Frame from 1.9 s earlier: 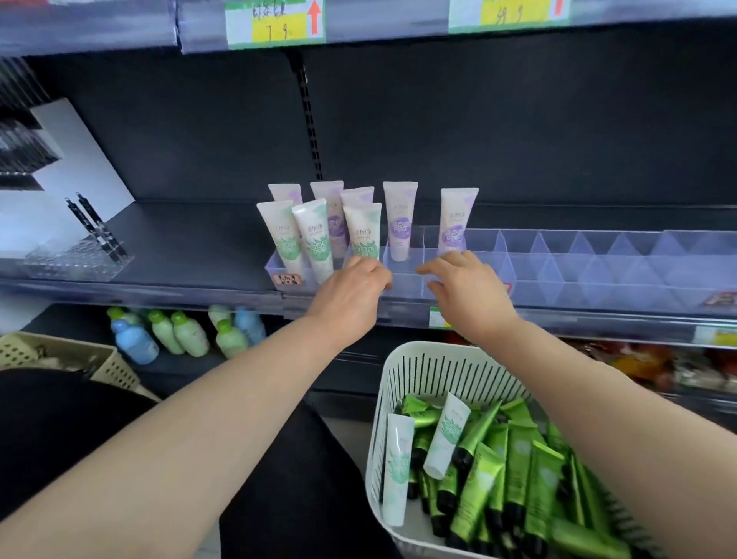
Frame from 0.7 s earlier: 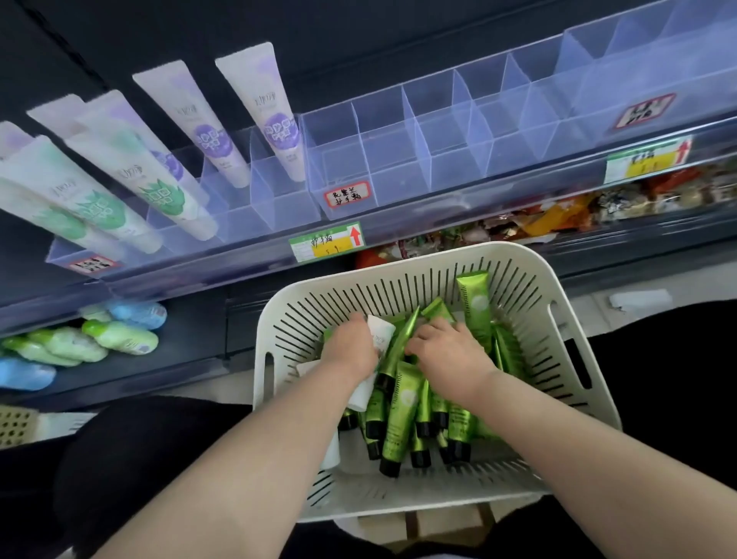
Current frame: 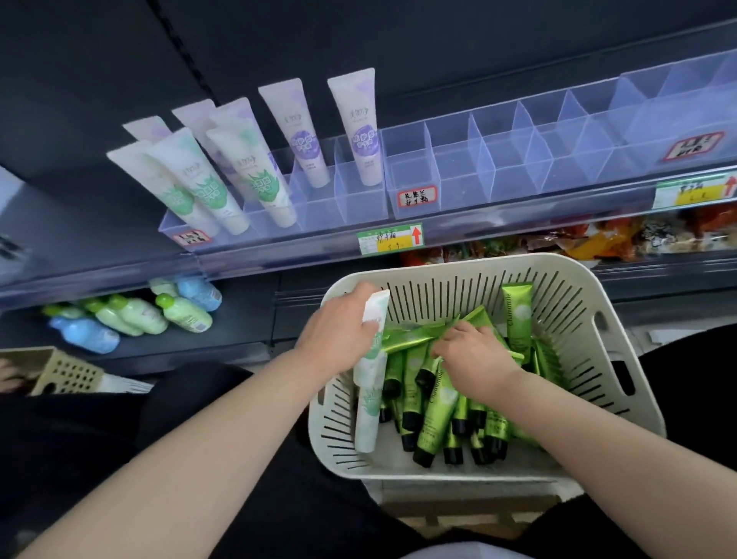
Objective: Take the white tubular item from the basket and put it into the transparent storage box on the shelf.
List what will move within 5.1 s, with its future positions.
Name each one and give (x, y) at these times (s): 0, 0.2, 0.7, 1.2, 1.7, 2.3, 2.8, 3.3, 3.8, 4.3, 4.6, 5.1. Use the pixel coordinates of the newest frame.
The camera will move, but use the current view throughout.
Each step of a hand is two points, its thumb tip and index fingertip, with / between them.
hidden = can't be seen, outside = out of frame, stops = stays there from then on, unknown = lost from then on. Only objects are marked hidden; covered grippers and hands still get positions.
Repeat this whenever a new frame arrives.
white tube with green label: (373, 328) (336, 327) (334, 327) (337, 286) (288, 135) (312, 170) (307, 170) (255, 159) stops
white tube with green label: (368, 409) (368, 409) (367, 406) (403, 335) (390, 188) (345, 124) (353, 156) (354, 157) (309, 148) stops
transparent divided storage box: (276, 207) (276, 207) (276, 207) (276, 207) (276, 207) (276, 207) (276, 207) (276, 207) (276, 207) (266, 199) (260, 195) (236, 194)
left hand: (374, 318)/(378, 289) (335, 302)/(339, 276) (326, 306)/(328, 283) (335, 266)/(334, 241) (251, 105)/(262, 77) (263, 146)/(287, 118) (255, 136)/(273, 89) (266, 180)/(280, 147) (295, 253)/(293, 186) (287, 258)/(289, 184) (278, 258)/(282, 183) (254, 253)/(255, 182)
right hand: (451, 360)/(432, 350) (420, 354)/(397, 340) (382, 371)/(378, 361) (401, 295)/(393, 296) (404, 125)/(385, 112) (369, 53)/(344, 45) (355, 101)/(333, 86) (369, 128)/(337, 86) (399, 222)/(368, 186) (394, 226)/(362, 183) (384, 224)/(351, 179) (344, 219)/(320, 176)

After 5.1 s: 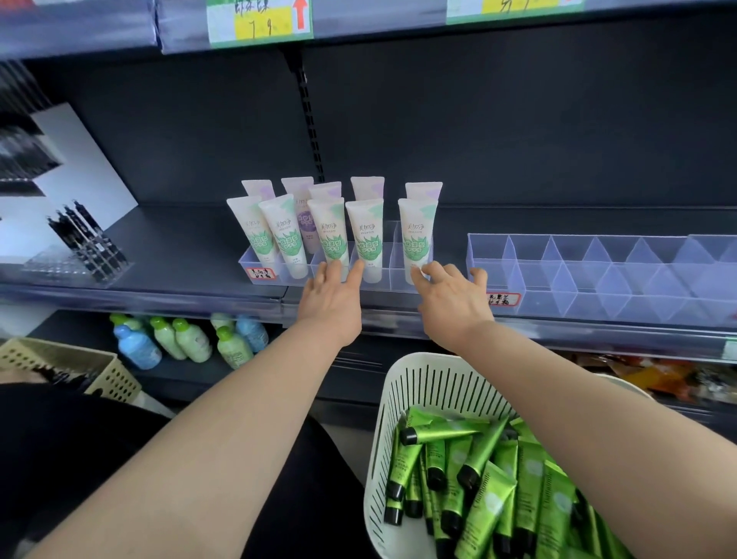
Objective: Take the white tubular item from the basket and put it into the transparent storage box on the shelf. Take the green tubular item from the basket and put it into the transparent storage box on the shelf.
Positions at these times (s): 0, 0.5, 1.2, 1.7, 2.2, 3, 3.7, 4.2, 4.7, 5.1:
transparent divided storage box: (582, 277) (582, 277) (573, 271) (538, 275) stops
green tube with black cap: (485, 511) (485, 511) (485, 511) (485, 511) (485, 511) (485, 511) (482, 526) (587, 355) (683, 192) (650, 216)
green tube with black cap: (554, 513) (554, 513) (554, 513) (554, 513) (554, 513) (558, 535) (589, 490) (677, 371) outside (727, 203)
left hand: (339, 314)/(357, 254) (388, 310)/(393, 252) (499, 320)/(530, 271) (453, 316)/(480, 267) (481, 381)/(508, 357) (473, 457)/(493, 435) (488, 486)/(491, 465) (566, 309)/(576, 311) (652, 151)/(661, 147) (644, 183)/(658, 193)
right hand: (429, 303)/(415, 262) (480, 308)/(471, 260) (586, 332)/(588, 275) (531, 331)/(530, 274) (575, 395)/(548, 361) (556, 492)/(554, 457) (577, 458)/(570, 445) (689, 327)/(672, 315) outside outside

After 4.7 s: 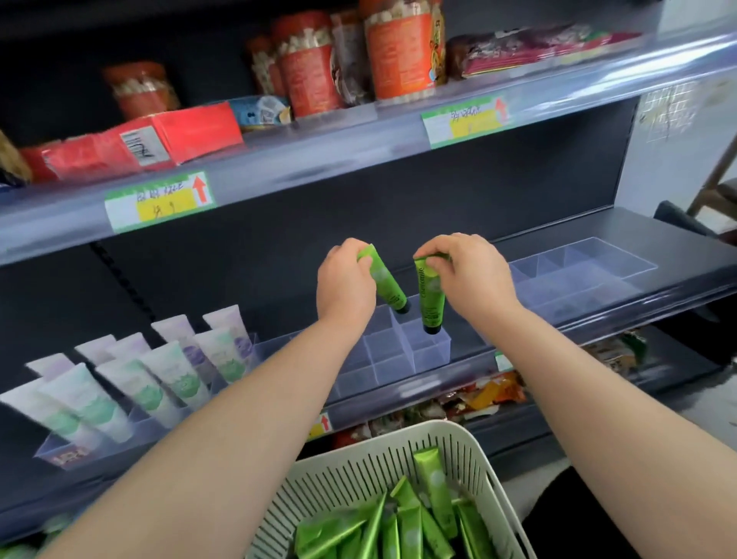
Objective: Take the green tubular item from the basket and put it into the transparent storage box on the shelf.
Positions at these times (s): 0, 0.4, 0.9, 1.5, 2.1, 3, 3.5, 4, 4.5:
green tube with black cap: (383, 279) (400, 286) (395, 291) stops
green tube with black cap: (431, 295) (425, 272) (414, 282) (417, 301) stops
green tube with black cap: (410, 534) (410, 534) (410, 534) (410, 534) (410, 534) (410, 534) (410, 534) (410, 534) outside
green tube with black cap: hidden hidden hidden hidden hidden outside outside (421, 528) (420, 525)
left hand: (358, 254)/(366, 248) (388, 263)/(401, 267) (376, 285)/(371, 261) (372, 307)/(370, 279) (350, 456)/(348, 420) (347, 530)/(348, 495) (357, 523)/(359, 492) (359, 519)/(386, 501) (393, 549)/(395, 548)
right hand: (435, 253)/(416, 253) (430, 234)/(413, 235) (416, 244)/(401, 247) (423, 272)/(408, 263) (405, 446)/(392, 435) outside/(412, 512) outside/(422, 546) (418, 506)/(409, 488) (418, 498)/(409, 486)

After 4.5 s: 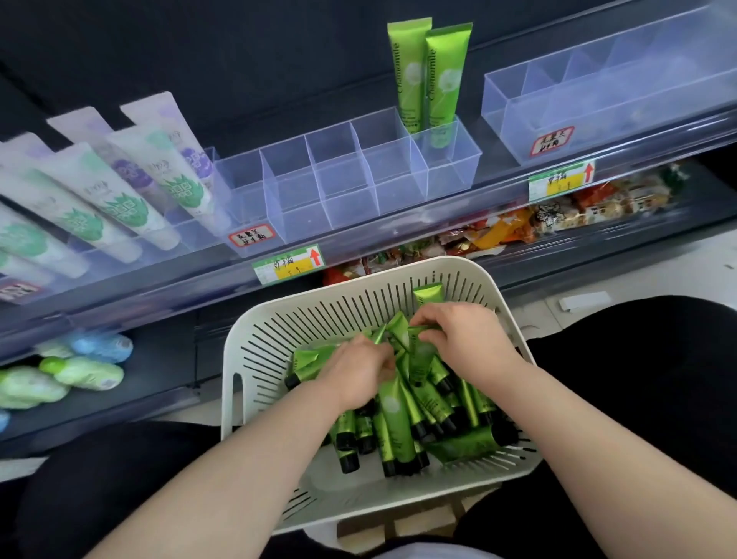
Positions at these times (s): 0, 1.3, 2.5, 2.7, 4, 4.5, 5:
green tube with black cap: (395, 417) (353, 64) (356, 89) stops
green tube with black cap: (420, 354) (458, 73) (385, 75) (379, 106) stops
left hand: (389, 371)/(390, 370) outside (310, 115)/(323, 89) (301, 123)/(326, 91) (332, 347)/(346, 323) (371, 353)/(370, 357) (367, 369)/(363, 355)
right hand: (419, 331)/(410, 320) outside (393, 17)/(374, 7) (384, 56)/(370, 44) (418, 349)/(389, 332) (442, 364)/(421, 343) (432, 323)/(436, 314)

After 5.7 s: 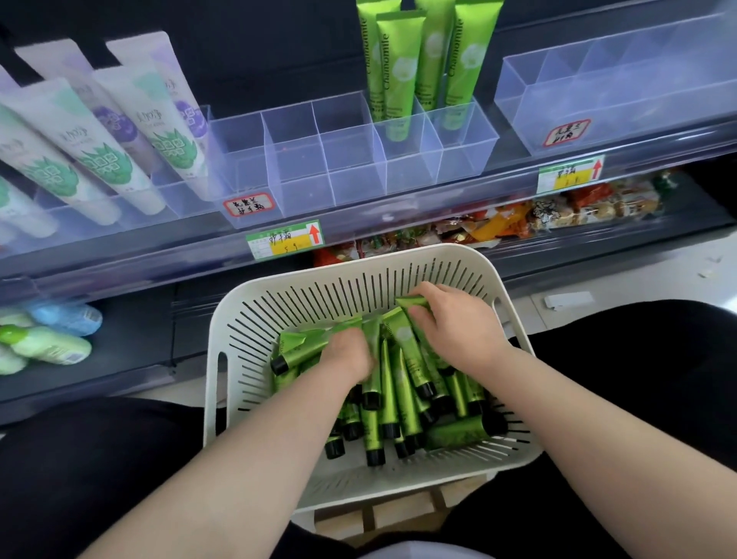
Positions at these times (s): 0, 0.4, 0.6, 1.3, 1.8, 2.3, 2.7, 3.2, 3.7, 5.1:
green tube with black cap: (372, 365) (377, 376) (381, 377) (364, 314) (328, 176) (324, 48) (328, 80) (311, 65) stops
green tube with black cap: (424, 328) (433, 334) (433, 332) (431, 317) (438, 189) (429, 43) (425, 55) (342, 4) (335, 87) (342, 88)
left hand: (362, 358)/(361, 355) (391, 330)/(385, 345) (398, 335)/(386, 344) (363, 288)/(363, 273) (299, 124)/(309, 105) outside (306, 30)/(323, 16) (265, 58)/(286, 32) (253, 87)/(279, 63) (343, 345)/(352, 330)
right hand: (410, 301)/(409, 292) (424, 309)/(415, 299) (426, 305)/(418, 295) (428, 278)/(420, 268) (436, 118)/(421, 104) outside outside outside (345, 25)/(326, 17) (411, 331)/(397, 301)

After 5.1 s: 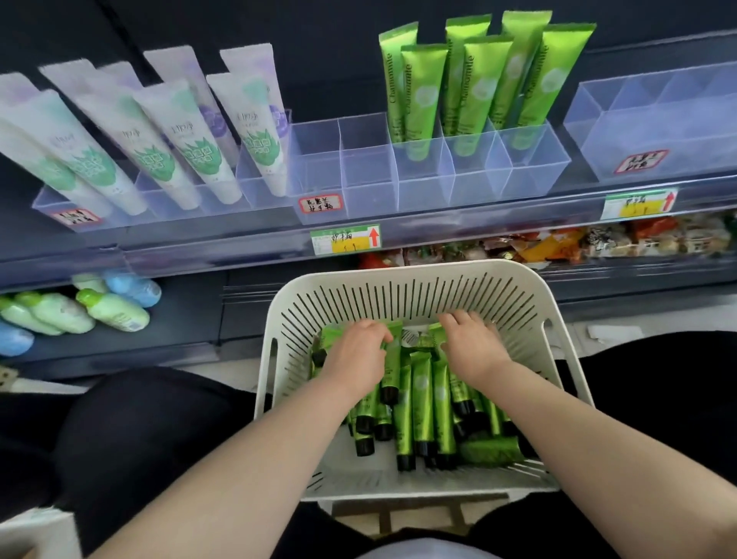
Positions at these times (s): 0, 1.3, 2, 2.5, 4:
green tube with black cap: (421, 401) (421, 401) (421, 415) (408, 294) (348, 71)
green tube with black cap: (453, 375) (466, 378) (466, 378) (463, 276) (403, 68)
left hand: (385, 347)/(394, 333) (396, 366)/(418, 336) (411, 377)/(411, 366) (391, 241)/(404, 237) (319, 72)/(344, 55)
right hand: (452, 343)/(440, 311) (465, 336)/(460, 328) (466, 335)/(462, 329) (478, 245)/(468, 235) outside

